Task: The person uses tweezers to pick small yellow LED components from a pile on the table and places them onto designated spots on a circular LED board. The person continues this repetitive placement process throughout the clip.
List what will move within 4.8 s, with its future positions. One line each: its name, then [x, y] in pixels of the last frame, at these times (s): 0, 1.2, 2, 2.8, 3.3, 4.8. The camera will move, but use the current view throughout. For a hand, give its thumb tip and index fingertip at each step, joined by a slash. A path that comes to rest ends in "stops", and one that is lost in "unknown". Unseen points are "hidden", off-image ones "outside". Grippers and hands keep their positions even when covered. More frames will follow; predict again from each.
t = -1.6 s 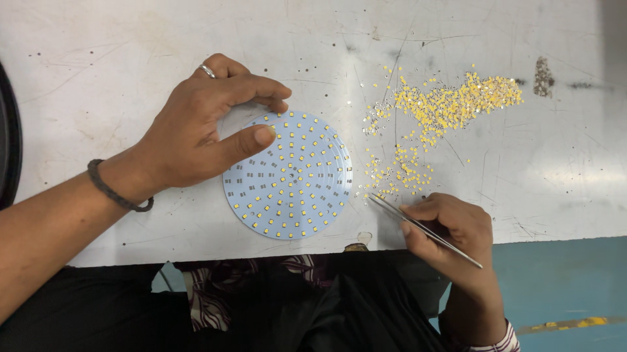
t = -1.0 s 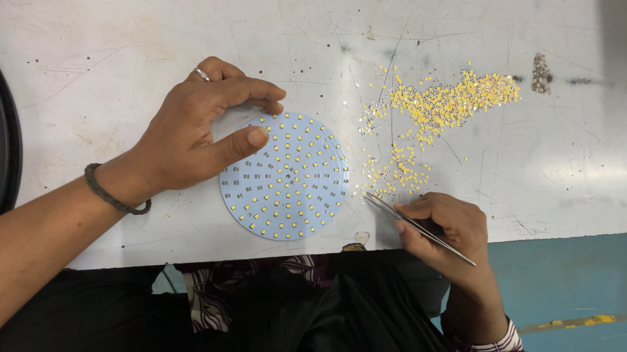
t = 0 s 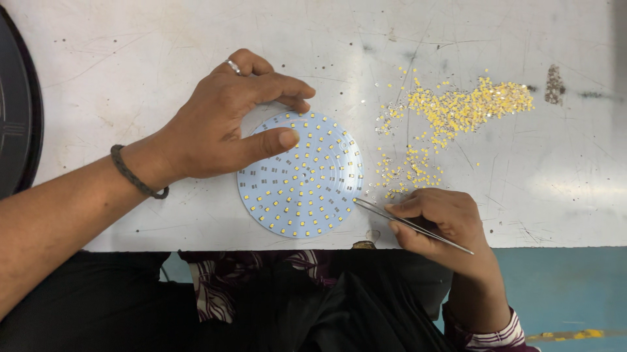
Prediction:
metal tweezers: [413, 226] [435, 220] [426, 212] [440, 211] [433, 207] [399, 250]
right hand: [393, 224]/[401, 213] [411, 215]/[421, 205] [408, 217]/[407, 202] [416, 201]/[422, 194] [409, 201]/[418, 191] [374, 238]/[386, 230]

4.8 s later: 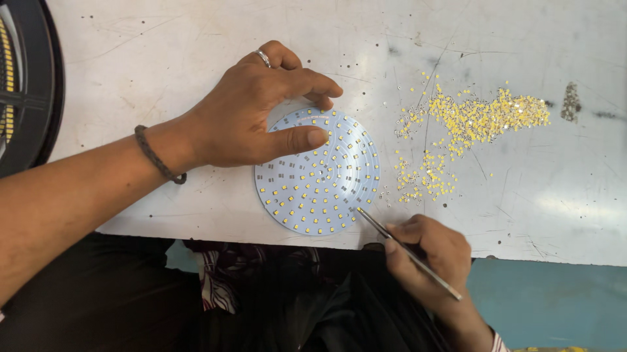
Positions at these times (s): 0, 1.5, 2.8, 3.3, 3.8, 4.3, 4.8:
metal tweezers: [409, 253] [440, 219] [397, 245] [441, 199] [441, 199] [444, 201] [410, 234]
circular LED board: [316, 172] [329, 168] [322, 169] [329, 168] [330, 170] [332, 172] [318, 178]
left hand: [324, 147]/[335, 96] [329, 143]/[341, 94] [329, 143]/[339, 94] [334, 139]/[349, 91] [333, 139]/[349, 91] [332, 140]/[348, 93] [333, 146]/[350, 96]
right hand: [386, 239]/[398, 233] [417, 204]/[427, 196] [377, 234]/[388, 223] [417, 184]/[433, 177] [419, 182]/[433, 177] [424, 182]/[438, 178] [387, 222]/[400, 213]

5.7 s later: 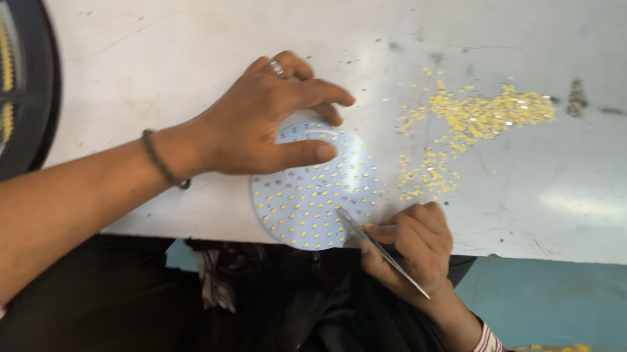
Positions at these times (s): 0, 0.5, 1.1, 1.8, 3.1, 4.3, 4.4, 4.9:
metal tweezers: [384, 252] [449, 229] [447, 222] [442, 227] [448, 203] [446, 197] [451, 194] [450, 192]
circular LED board: [315, 186] [328, 182] stops
right hand: [366, 242]/[376, 232] [433, 209]/[443, 207] [428, 205]/[439, 200] [418, 213]/[428, 208] [428, 188]/[442, 186] [425, 182]/[439, 176] [432, 177]/[443, 174] [431, 177]/[443, 171]

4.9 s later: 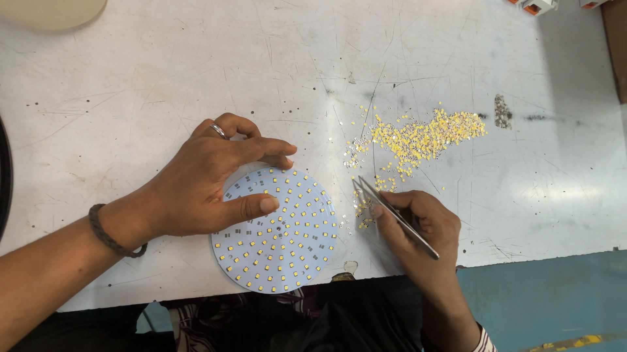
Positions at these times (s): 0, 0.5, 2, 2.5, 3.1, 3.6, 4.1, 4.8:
metal tweezers: [397, 218] [393, 217] [403, 266] [402, 264] [367, 264] [382, 264] [409, 261] [399, 266]
right hand: [377, 206]/[387, 199] [374, 205]/[384, 200] [381, 253]/[392, 246] [380, 254]/[392, 247] [348, 265]/[353, 251] [361, 257]/[365, 245] [385, 249]/[395, 248] [376, 256]/[389, 250]

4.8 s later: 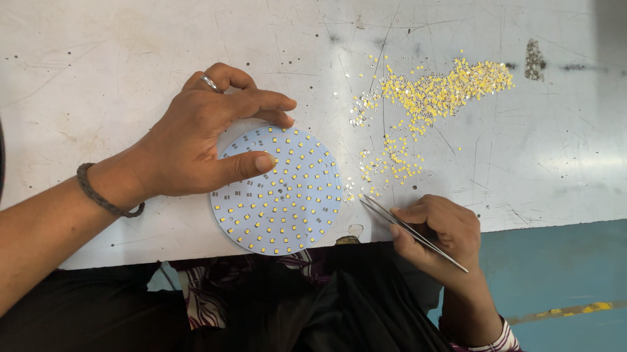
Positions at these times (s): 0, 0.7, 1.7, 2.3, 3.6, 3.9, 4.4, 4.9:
metal tweezers: [414, 234] [393, 235] [408, 227] [406, 226] [406, 255] [413, 271] [379, 282] [420, 255]
circular LED board: [275, 191] [261, 198] [274, 195] [278, 192] [248, 206] [232, 204] [232, 204] [237, 188]
left hand: [274, 171]/[291, 110] [274, 171]/[288, 110] [275, 173]/[292, 113] [275, 173]/[291, 113] [267, 166]/[284, 105] [214, 89]/[223, 59] [157, 62]/[163, 56] [251, 106]/[257, 78]
right hand: [389, 223]/[404, 217] [372, 234]/[379, 222] [386, 223]/[395, 213] [385, 223]/[391, 211] [386, 248]/[387, 240] [405, 271]/[394, 263] [374, 290]/[356, 273] [413, 255]/[401, 242]

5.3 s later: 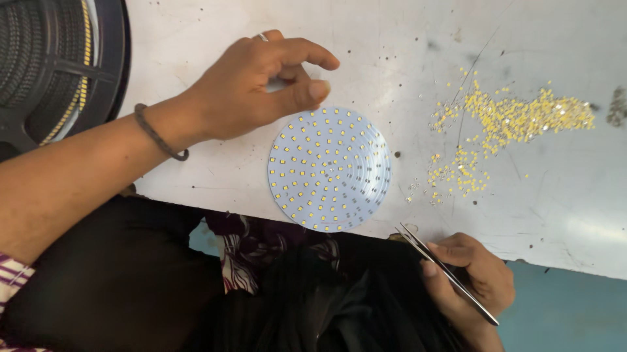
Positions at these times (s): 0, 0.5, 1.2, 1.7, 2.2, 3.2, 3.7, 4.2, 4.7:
metal tweezers: [449, 275] [446, 260] [443, 253] [397, 278] [403, 273] [474, 256] [462, 248] [408, 263] [411, 252]
circular LED board: [329, 169] [322, 177] [329, 176] [319, 177] [320, 177] [337, 176] [337, 176] [323, 179] [316, 180]
left hand: [319, 100]/[328, 73] [310, 137]/[323, 91] [308, 138]/[323, 94] [306, 137]/[314, 96] [307, 139]/[313, 95] [314, 136]/[327, 95] [311, 136]/[326, 95] [308, 134]/[318, 95] [302, 134]/[312, 93]
right hand: [425, 255]/[438, 250] [427, 241]/[440, 240] [420, 238]/[437, 234] [378, 259]/[390, 257] [381, 254]/[396, 250] [453, 236]/[470, 236] [442, 229]/[458, 223] [390, 246]/[402, 240] [385, 241]/[396, 232]

